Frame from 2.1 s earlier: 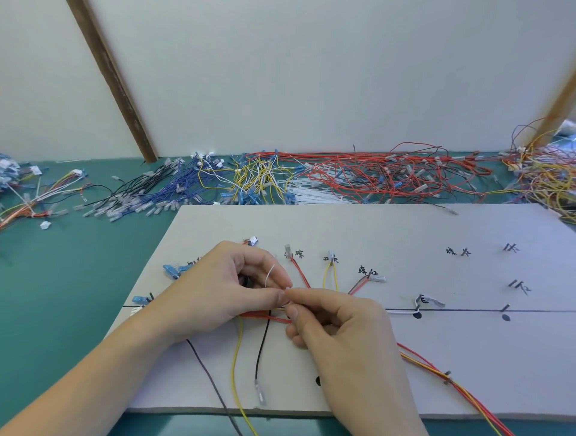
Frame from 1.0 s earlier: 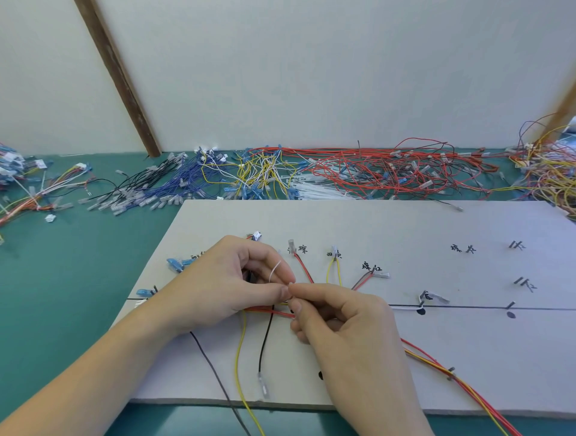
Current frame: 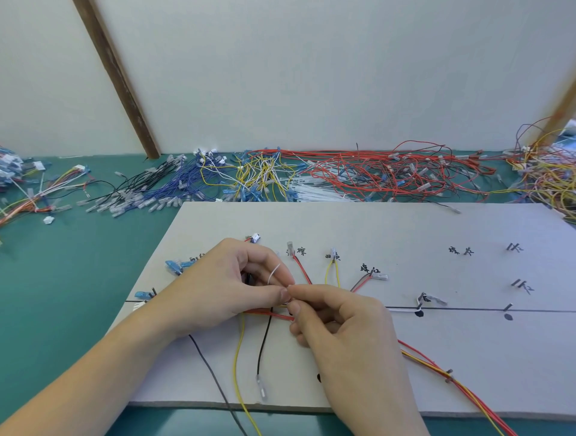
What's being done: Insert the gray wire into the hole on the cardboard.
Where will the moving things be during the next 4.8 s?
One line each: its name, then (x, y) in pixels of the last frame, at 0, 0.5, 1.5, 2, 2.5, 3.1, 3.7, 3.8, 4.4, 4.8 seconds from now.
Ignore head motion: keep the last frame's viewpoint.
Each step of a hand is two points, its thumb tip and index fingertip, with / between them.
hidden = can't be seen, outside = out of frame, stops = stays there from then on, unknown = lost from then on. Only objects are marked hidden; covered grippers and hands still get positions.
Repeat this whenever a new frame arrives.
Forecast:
right hand: (291, 302)/(282, 284) (292, 301)/(283, 283) (291, 302)/(282, 284) (293, 304)/(284, 282) (293, 304)/(287, 305) (289, 303)/(285, 283) (293, 304)/(286, 301) stops

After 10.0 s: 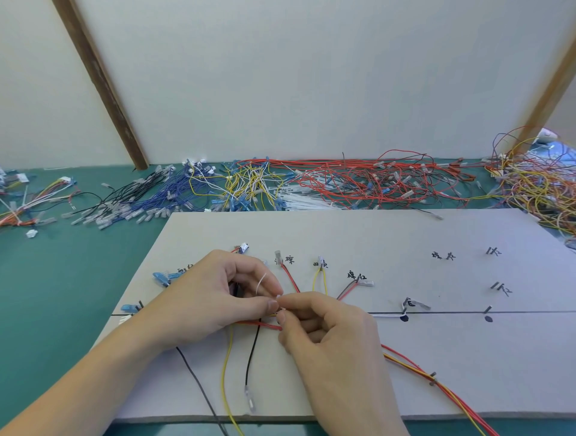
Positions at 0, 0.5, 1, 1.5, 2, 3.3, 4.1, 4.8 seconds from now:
left hand: (281, 301)/(283, 293) (280, 304)/(281, 294) (280, 303)/(281, 294) (278, 298)/(280, 291) (279, 296)/(279, 290) (280, 296)/(279, 289) (276, 295)/(281, 290) (274, 290)/(282, 289)
right hand: (280, 316)/(269, 312) (281, 317)/(272, 309) (280, 312)/(276, 296) (279, 312)/(275, 295) (280, 312)/(272, 298) (281, 314)/(276, 299) (281, 305)/(270, 295) (280, 302)/(278, 306)

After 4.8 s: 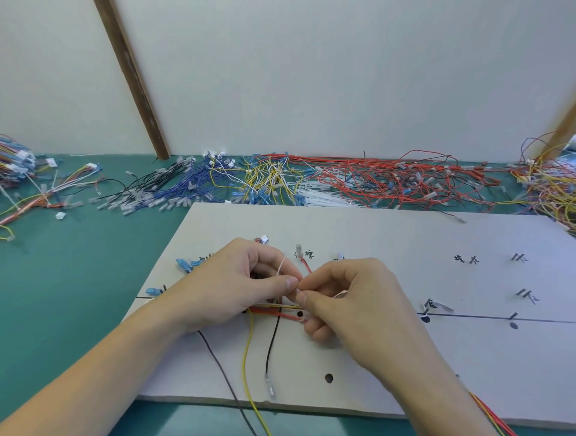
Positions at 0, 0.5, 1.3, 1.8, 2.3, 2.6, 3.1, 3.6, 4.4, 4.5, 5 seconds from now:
white zip tie: (298, 295) (299, 299) (299, 310) (299, 309) (301, 307) (302, 306) (301, 305) (299, 302) stops
left hand: (296, 282)/(304, 282) (300, 286)/(301, 275) (300, 313)/(306, 286) (302, 308)/(306, 289) (301, 306)/(302, 296) (302, 304)/(300, 297) (307, 299)/(299, 280) (307, 297)/(294, 285) (305, 293)/(295, 284) (303, 294)/(292, 285) (304, 296)/(289, 286)
right hand: (301, 295)/(300, 298) (295, 298)/(307, 283) (298, 298)/(305, 292) (302, 297)/(304, 290) (312, 286)/(306, 291) (308, 284)/(302, 298) (306, 274)/(319, 294) (309, 276)/(326, 296) (302, 269)/(306, 292) (298, 274)/(299, 287) (300, 275)/(301, 280)

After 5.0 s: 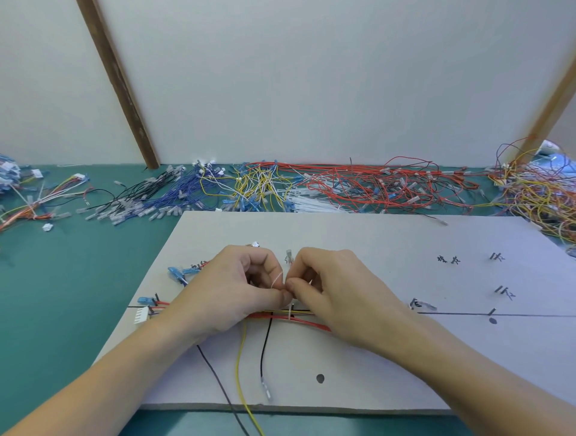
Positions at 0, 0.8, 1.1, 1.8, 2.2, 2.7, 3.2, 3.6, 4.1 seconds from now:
left hand: (294, 300)/(280, 291) (291, 300)/(283, 292) (291, 301)/(285, 293) (293, 304)/(283, 297) (296, 302)/(282, 294) (293, 308)/(273, 298) (292, 308)/(271, 300) (292, 308)/(269, 300) (290, 309)/(261, 296)
right hand: (291, 280)/(292, 285) (293, 274)/(291, 281) (293, 268)/(291, 277) (292, 272)/(290, 283) (290, 278)/(287, 290) (293, 280)/(288, 290) (295, 277)/(292, 286) stops

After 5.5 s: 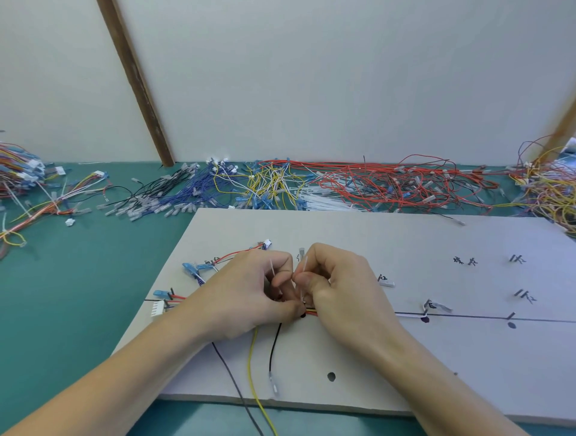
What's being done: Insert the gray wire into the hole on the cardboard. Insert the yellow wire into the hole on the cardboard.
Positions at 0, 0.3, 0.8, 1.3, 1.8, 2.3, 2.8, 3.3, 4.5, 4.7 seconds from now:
white zip tie: (299, 289) (299, 288) (302, 290) (304, 285) (306, 289) (303, 282) (303, 279) (303, 282) (308, 297) hidden
left hand: (296, 308)/(269, 286) (298, 307)/(273, 284) (301, 305)/(301, 296) (306, 306)/(303, 302) (314, 284)/(317, 274) (308, 237)/(312, 238) (306, 227)/(310, 229) (304, 232)/(308, 235) (340, 246)/(339, 240) (355, 267)/(353, 268)
right hand: (302, 278)/(304, 284) (305, 276)/(306, 279) (329, 248)/(328, 257) (378, 304)/(372, 308) (353, 313)/(343, 306) (358, 267)/(352, 272) (338, 201)/(327, 199) (335, 198)/(328, 201) (363, 238)/(358, 243) (364, 239)/(359, 241)

